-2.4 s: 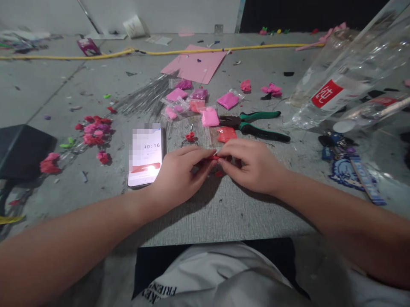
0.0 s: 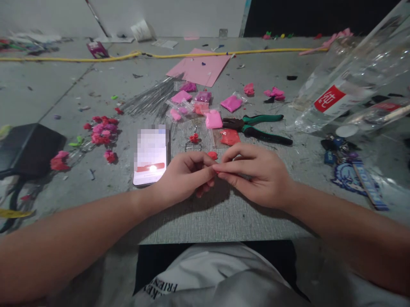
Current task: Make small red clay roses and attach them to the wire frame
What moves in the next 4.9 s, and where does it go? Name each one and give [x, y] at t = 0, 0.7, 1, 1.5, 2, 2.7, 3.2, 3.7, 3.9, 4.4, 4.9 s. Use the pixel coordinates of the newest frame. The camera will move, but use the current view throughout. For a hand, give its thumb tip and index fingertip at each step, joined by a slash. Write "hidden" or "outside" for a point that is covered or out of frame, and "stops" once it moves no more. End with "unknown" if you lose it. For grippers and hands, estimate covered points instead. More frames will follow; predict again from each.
small red clay rose: [222, 175] [222, 175] [222, 175] [224, 173] [218, 158] [222, 160] [218, 157] [220, 162] [220, 162] [220, 165] [222, 168]
tiny red clay petal: [216, 168] [219, 178] [221, 162] [232, 150] [234, 159] [226, 161] [225, 163] [224, 164] hidden hidden hidden
left hand: [222, 172]/[217, 176] [219, 181]/[215, 186] [217, 171]/[217, 176] [223, 176]/[224, 172] [217, 162]/[223, 155] [222, 168]/[233, 161] [219, 163]/[218, 158] [219, 167]/[220, 161] [220, 168]/[222, 162] [222, 174]/[222, 164] [222, 176]/[232, 166]
right hand: [224, 174]/[212, 174] [215, 182]/[219, 171] [222, 163]/[221, 164] [232, 154]/[231, 154] [229, 166]/[234, 165] [227, 171]/[227, 171] [226, 169]/[227, 168] [226, 170]/[228, 171] [226, 170]/[228, 170] [227, 171]/[227, 172] [224, 175]/[234, 175]

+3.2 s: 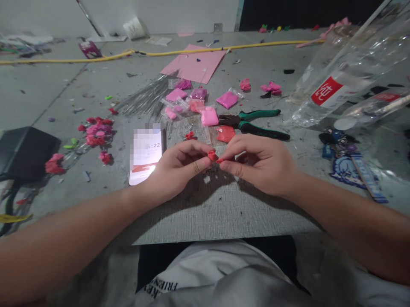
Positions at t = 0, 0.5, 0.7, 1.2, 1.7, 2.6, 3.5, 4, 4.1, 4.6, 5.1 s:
small wire frame with red roses: [190, 136] [190, 136] [190, 136] [190, 136] [190, 136] [190, 136] [191, 137] [205, 149] [206, 151] [209, 156] [212, 155]
small red clay rose: [212, 155] [214, 160] [215, 160] [215, 163] [217, 166] [218, 166] [223, 147] [221, 146] [219, 148] [214, 151] [217, 150]
left hand: [213, 161]/[213, 156] [214, 165]/[215, 159] [215, 166]/[216, 160] [217, 172]/[217, 162] [216, 174]/[226, 164] [217, 169]/[221, 136] [197, 149]/[187, 136] [214, 151]/[206, 152] [217, 156]/[209, 154] [220, 160]/[215, 159] [220, 161]/[216, 158]
right hand: [221, 167]/[221, 165] [220, 168]/[223, 168] [220, 168]/[223, 168] [221, 168]/[221, 170] [218, 173]/[228, 172] [216, 173]/[216, 161] [225, 153]/[221, 149] [222, 152]/[218, 147] [220, 154]/[215, 149] stops

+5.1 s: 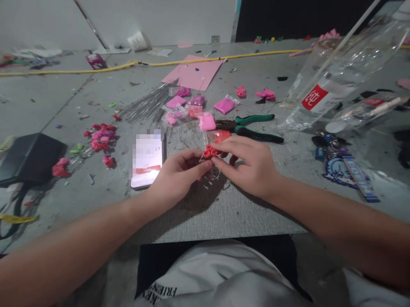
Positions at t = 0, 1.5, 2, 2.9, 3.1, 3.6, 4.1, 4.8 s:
small wire frame with red roses: [208, 158] [209, 163] [210, 168] [213, 173] [211, 173] [212, 171] [212, 167] [204, 160]
small red clay rose: [213, 153] [212, 160] [212, 164] [217, 170] [216, 171] [217, 169] [215, 163] [207, 156]
left hand: [216, 163]/[213, 160] [213, 167]/[205, 147] [219, 176]/[210, 158] [219, 175]/[218, 163] [217, 175]/[218, 164] [217, 175]/[215, 164] [217, 168]/[213, 157] [201, 158]/[199, 147]
right hand: [216, 159]/[209, 151] [219, 164]/[216, 155] [221, 168]/[212, 162] [217, 169]/[221, 164] [216, 169]/[222, 168] [218, 164]/[217, 165] [223, 162]/[220, 163] [225, 159]/[221, 158]

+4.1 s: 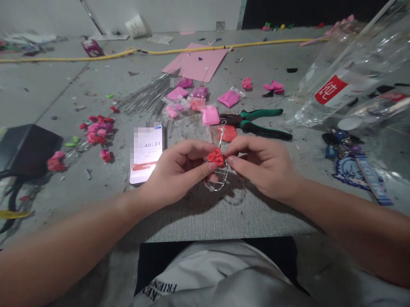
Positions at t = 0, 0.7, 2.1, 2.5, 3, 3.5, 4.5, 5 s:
small wire frame with red roses: [217, 165] [207, 156] [211, 180] stops
small red clay rose: [219, 160] [210, 152] hidden hidden hidden hidden hidden hidden
clear bag of red clay: hidden [226, 133] hidden [210, 136] [187, 129] [196, 142] [191, 149] [185, 144]
left hand: [221, 166]/[218, 154] [203, 154]/[201, 142] [201, 172]/[212, 170] [205, 153]/[210, 155] [202, 139]/[200, 147] [200, 143]/[198, 158] [204, 151]/[200, 165] [203, 156]/[197, 168]
right hand: [228, 159]/[225, 160] [229, 156]/[224, 155] [204, 131]/[209, 128] [214, 129]/[216, 140] [203, 146]/[199, 157] [203, 145]/[206, 155] [208, 153]/[197, 147] [206, 153]/[203, 146]

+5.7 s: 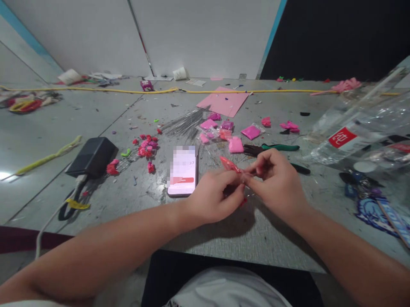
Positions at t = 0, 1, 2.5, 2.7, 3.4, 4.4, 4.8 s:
clear bag of red clay: [232, 167] [243, 175] [243, 177] [246, 175] [250, 176] [259, 198] [256, 184]
left hand: [243, 189]/[238, 197] [242, 173]/[243, 176] [236, 167]/[235, 167] [239, 170]/[237, 166] [239, 168]/[240, 166] [246, 179]/[243, 184] [237, 167]/[233, 166]
right hand: [243, 175]/[254, 168] [235, 180]/[244, 178] [245, 168]/[244, 153] [249, 163]/[248, 154] [252, 165]/[256, 169] [252, 177]/[262, 188] [253, 162]/[260, 164]

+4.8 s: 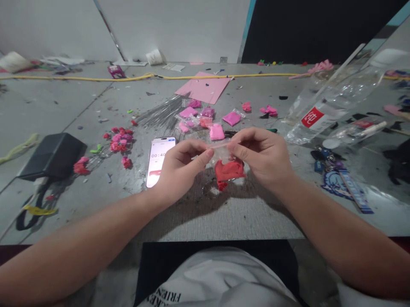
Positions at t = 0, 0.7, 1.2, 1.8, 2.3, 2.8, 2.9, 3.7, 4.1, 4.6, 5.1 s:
clear bag of red clay: [228, 168] [224, 169] [227, 165] [233, 150] [228, 144] [228, 147] [228, 147] [228, 147] [228, 147] hidden hidden
clear bag of salmon-pink clay: [206, 122] [206, 122] [206, 122] [206, 122] [206, 122] [203, 122] [204, 120] [206, 122] [206, 127] [206, 139] [212, 146]
left hand: [212, 153]/[208, 153] [215, 160]/[211, 164] [215, 158]/[217, 153] [213, 161]/[204, 137] [213, 165]/[212, 173] [212, 161]/[212, 165] [213, 161]/[212, 162] [210, 162]/[209, 163] [211, 162]/[209, 163] [206, 142]/[198, 136] [209, 151]/[196, 140]
right hand: [226, 147]/[233, 147] [220, 158]/[224, 164] [225, 149]/[229, 159] [228, 138]/[234, 133] [227, 124]/[225, 125] [203, 117]/[206, 113] [205, 116]/[207, 112] [201, 119]/[203, 113] [202, 107]/[203, 102] [210, 141]/[223, 144] [220, 148]/[229, 155]

